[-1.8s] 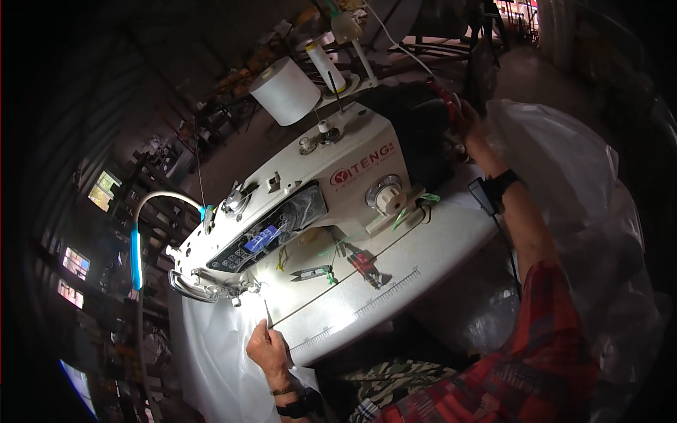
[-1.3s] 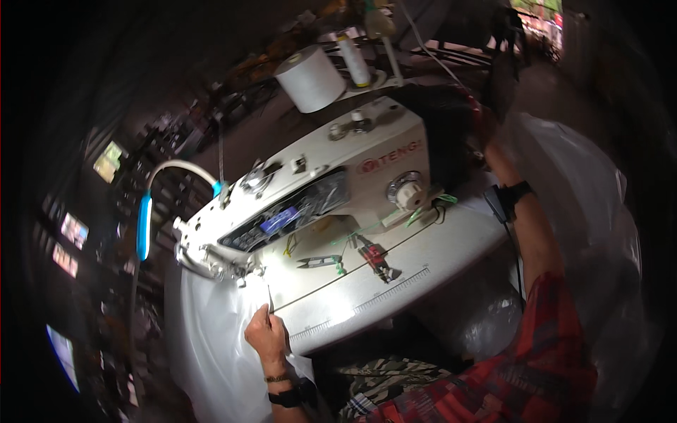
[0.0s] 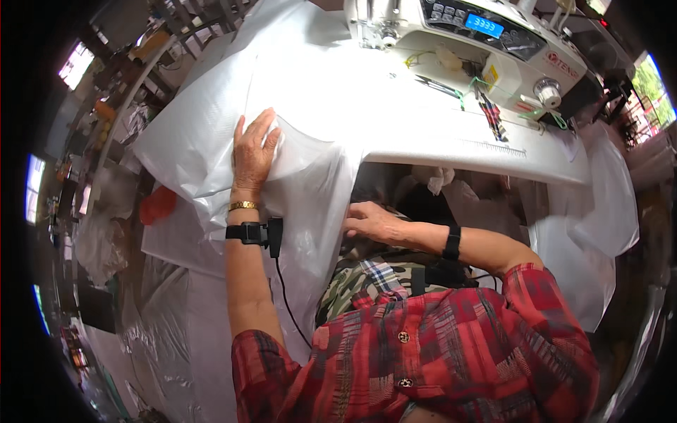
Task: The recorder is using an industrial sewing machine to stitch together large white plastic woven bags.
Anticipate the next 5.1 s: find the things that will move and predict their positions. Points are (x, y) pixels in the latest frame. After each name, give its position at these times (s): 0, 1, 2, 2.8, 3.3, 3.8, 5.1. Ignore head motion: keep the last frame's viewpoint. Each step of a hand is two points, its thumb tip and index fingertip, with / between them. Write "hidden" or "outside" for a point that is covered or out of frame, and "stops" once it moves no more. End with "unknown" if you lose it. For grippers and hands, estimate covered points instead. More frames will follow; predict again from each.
white woven plastic bag with clear liner: (259, 132) (260, 128) (263, 136) (309, 169) (296, 148) (291, 146) (337, 151)
left hand: (280, 128)/(273, 112) (274, 130)/(269, 115) (272, 129)/(268, 115) (252, 138)/(248, 124) (256, 127)/(258, 121) (239, 186)/(246, 168) (332, 233)/(323, 252)
right hand: (340, 222)/(342, 227) (349, 164)/(340, 183) (339, 194)/(342, 206) (479, 178)/(461, 175) (434, 183)/(438, 187) (368, 233)/(367, 243) (375, 242)/(369, 252)

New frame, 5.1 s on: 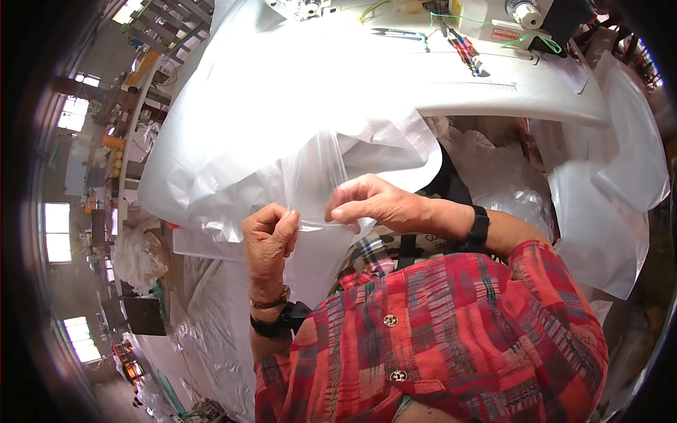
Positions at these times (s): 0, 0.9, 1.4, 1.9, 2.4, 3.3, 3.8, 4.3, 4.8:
white woven plastic bag with clear liner: (280, 132) (256, 127) (259, 145) (265, 143) (261, 147) (244, 151) (226, 120) (207, 146) (231, 163)
left hand: (292, 211)/(289, 231) (312, 162)/(303, 169) (329, 183)/(332, 183) (331, 182)/(331, 185) (309, 176)/(309, 186) (326, 185)/(328, 194) (223, 134)/(222, 142) (306, 199)/(308, 203) (324, 201)/(327, 204)
right hand: (333, 214)/(333, 225) (347, 214)/(354, 226) (341, 227)/(361, 224) (349, 229)/(359, 224) (424, 157)/(433, 161) (341, 235)/(350, 224) (253, 184)/(248, 155) (279, 210)/(265, 201) (329, 182)/(324, 174)

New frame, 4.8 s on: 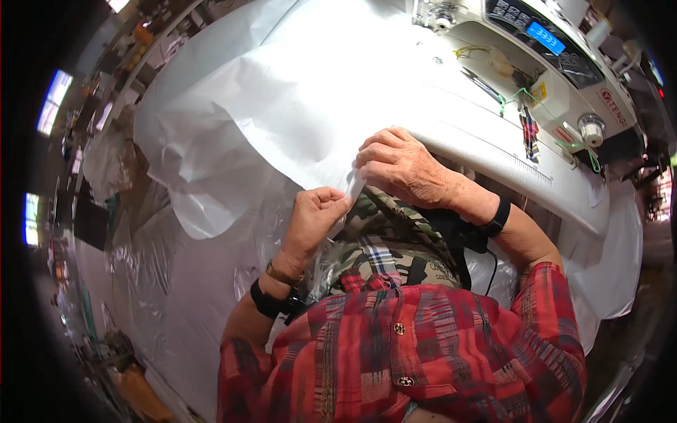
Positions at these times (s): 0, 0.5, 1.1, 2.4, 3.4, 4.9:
white woven plastic bag with clear liner: (275, 116) (270, 127) (263, 133) (275, 111) (295, 63) (302, 67)
left hand: (349, 200)/(348, 204) (352, 215)/(349, 209) (339, 204)/(343, 174) (359, 208)/(362, 200) (392, 104)/(387, 106) (388, 63)/(383, 43)
right hand: (368, 186)/(369, 177) (365, 205)/(367, 195) (361, 181)/(359, 172) (399, 86)/(409, 73) (407, 92)/(408, 72) (412, 72)/(407, 63)

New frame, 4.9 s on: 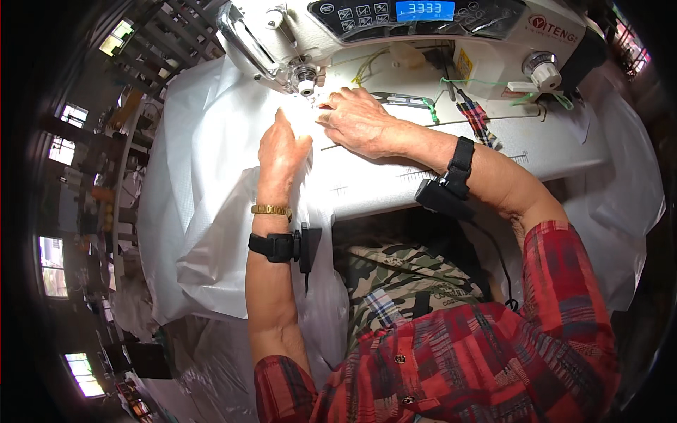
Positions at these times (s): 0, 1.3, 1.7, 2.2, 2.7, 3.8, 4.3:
white woven plastic bag with clear liner: (233, 190) (259, 182) (245, 192) (234, 266) (218, 278) (245, 285) (246, 271)
left hand: (302, 132)/(288, 114) (167, 168)/(166, 160) (199, 185)/(198, 191) (161, 355)/(157, 354) (353, 312)/(355, 294) (175, 263)/(175, 246) (329, 285)/(328, 280)
right hand: (327, 130)/(319, 120) (356, 129)/(347, 108) (335, 129)/(317, 119) (331, 125)/(328, 119) (281, 247)/(251, 225) (336, 358)/(339, 347) (362, 321)/(358, 307)

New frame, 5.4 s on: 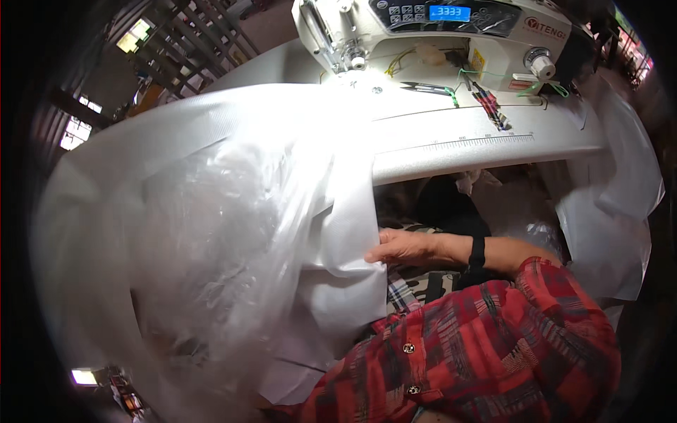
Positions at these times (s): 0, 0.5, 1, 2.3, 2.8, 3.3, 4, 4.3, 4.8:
white woven plastic bag with clear liner: (217, 222) (269, 219) (237, 224) (242, 250) (242, 242) (253, 238) (265, 228) (273, 226) (272, 225)
left hand: (314, 222)/(307, 212) (309, 215)/(302, 207) (308, 208)/(301, 204) (329, 244)/(314, 236) (315, 267)/(308, 280) (309, 262)/(301, 275) (286, 224)/(290, 211) (221, 183)/(222, 156) (234, 167)/(224, 140)
right hand: (365, 256)/(359, 262) (391, 264)/(376, 261) (398, 253)/(389, 256) (373, 250)/(372, 240) (344, 247)/(343, 252) (395, 252)/(396, 255) (377, 227)/(376, 228) (381, 217)/(385, 203) (363, 229)/(363, 235)

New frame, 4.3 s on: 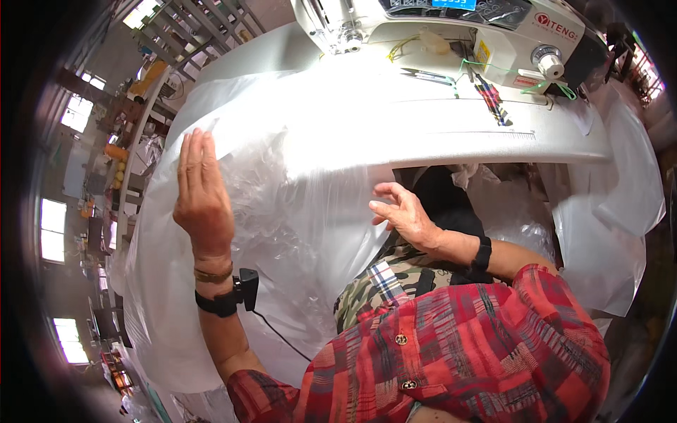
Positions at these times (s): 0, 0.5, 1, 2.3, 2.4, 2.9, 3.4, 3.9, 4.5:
white woven plastic bag with clear liner: (259, 206) (259, 205) (259, 205) (268, 205) (268, 205) (268, 196) (264, 199) (258, 206) (246, 201)
left hand: (209, 160)/(210, 133) (224, 144)/(214, 117) (206, 142)/(217, 117) (352, 224)/(353, 219) (351, 225)/(353, 221) (334, 205)/(343, 206) (340, 203)/(339, 206) (347, 200)/(344, 205) (318, 201)/(310, 213)
right hand: (371, 203)/(377, 189) (352, 214)/(352, 220) (357, 219)/(357, 225) (365, 229)/(371, 225) (360, 227)/(366, 219) (353, 242)/(347, 229) (387, 198)/(398, 194) (366, 232)/(364, 232) (347, 200)/(350, 208)

